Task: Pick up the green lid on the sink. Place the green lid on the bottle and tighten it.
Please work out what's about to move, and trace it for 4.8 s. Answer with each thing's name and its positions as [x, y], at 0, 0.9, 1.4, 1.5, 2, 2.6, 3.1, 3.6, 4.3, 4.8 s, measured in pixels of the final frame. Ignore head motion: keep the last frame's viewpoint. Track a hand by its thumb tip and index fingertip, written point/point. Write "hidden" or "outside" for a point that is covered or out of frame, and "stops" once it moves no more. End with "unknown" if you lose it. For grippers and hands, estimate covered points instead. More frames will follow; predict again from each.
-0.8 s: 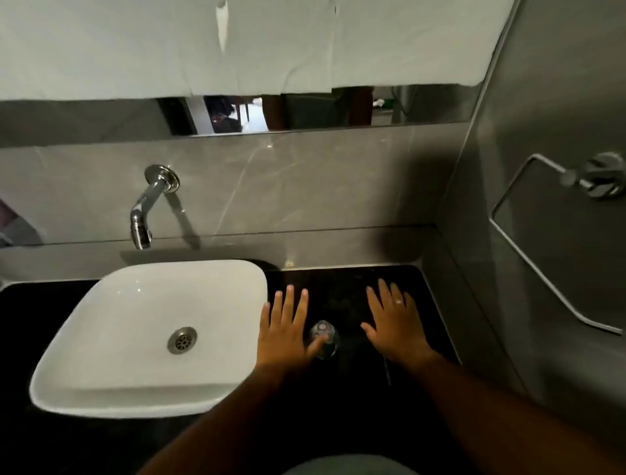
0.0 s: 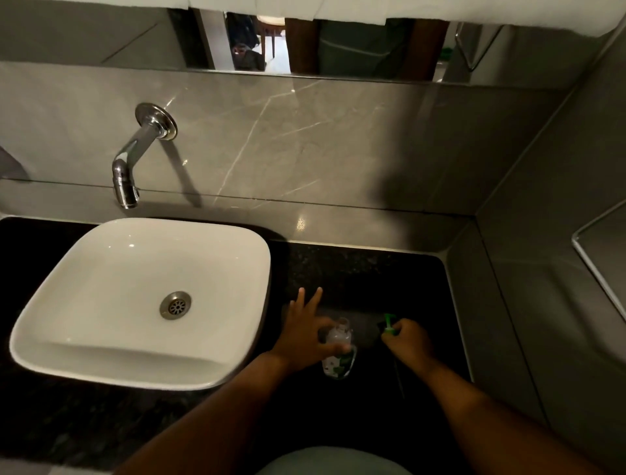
green pump lid: [389, 326] [355, 296] [349, 315] [356, 318] [345, 312] stops
right hand: [384, 336]/[391, 336] [350, 311]/[354, 297] [348, 327]/[364, 294] [341, 325]/[363, 295] [336, 326]/[365, 290] [342, 329]/[343, 297] [337, 322]/[359, 294] [338, 325]/[360, 304] [339, 328]/[348, 295] [333, 324]/[348, 302]

